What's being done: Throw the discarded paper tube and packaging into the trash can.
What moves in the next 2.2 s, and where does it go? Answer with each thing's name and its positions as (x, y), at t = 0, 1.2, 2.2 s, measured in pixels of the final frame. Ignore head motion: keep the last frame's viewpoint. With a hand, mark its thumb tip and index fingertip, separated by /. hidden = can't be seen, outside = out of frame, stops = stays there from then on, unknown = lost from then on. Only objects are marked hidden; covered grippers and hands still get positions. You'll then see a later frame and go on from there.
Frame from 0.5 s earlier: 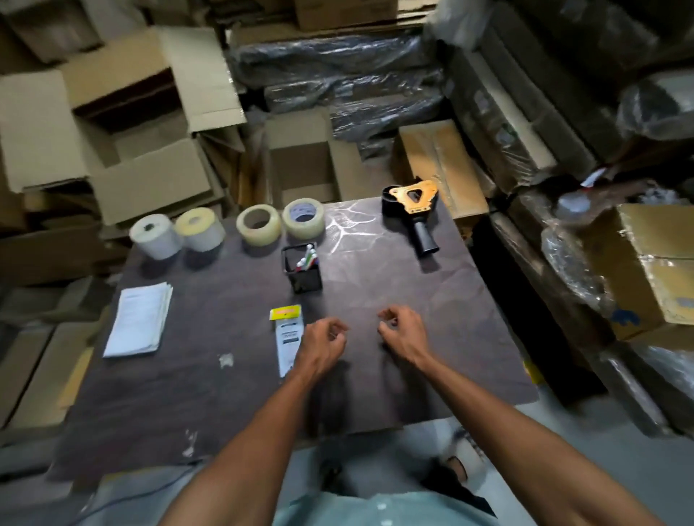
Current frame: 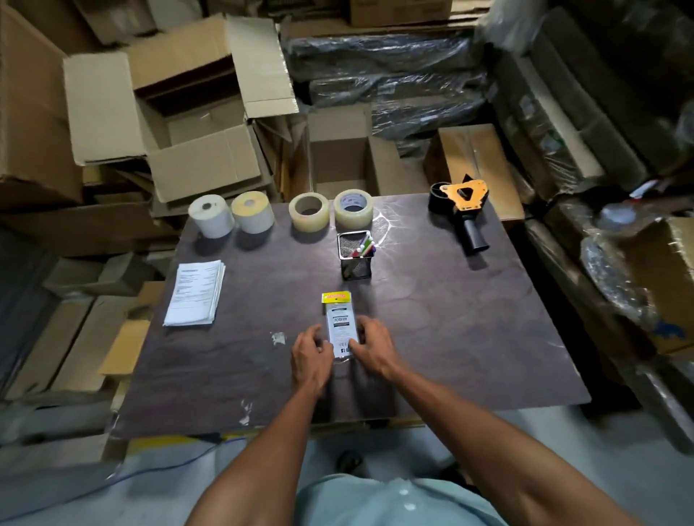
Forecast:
white packaging with yellow top: (340, 324) (498, 305) (548, 361)
left hand: (326, 347)/(325, 331) (464, 317)/(466, 311) (557, 335)/(542, 333)
right hand: (351, 345)/(351, 330) (504, 320)/(504, 314) (544, 371)/(540, 372)

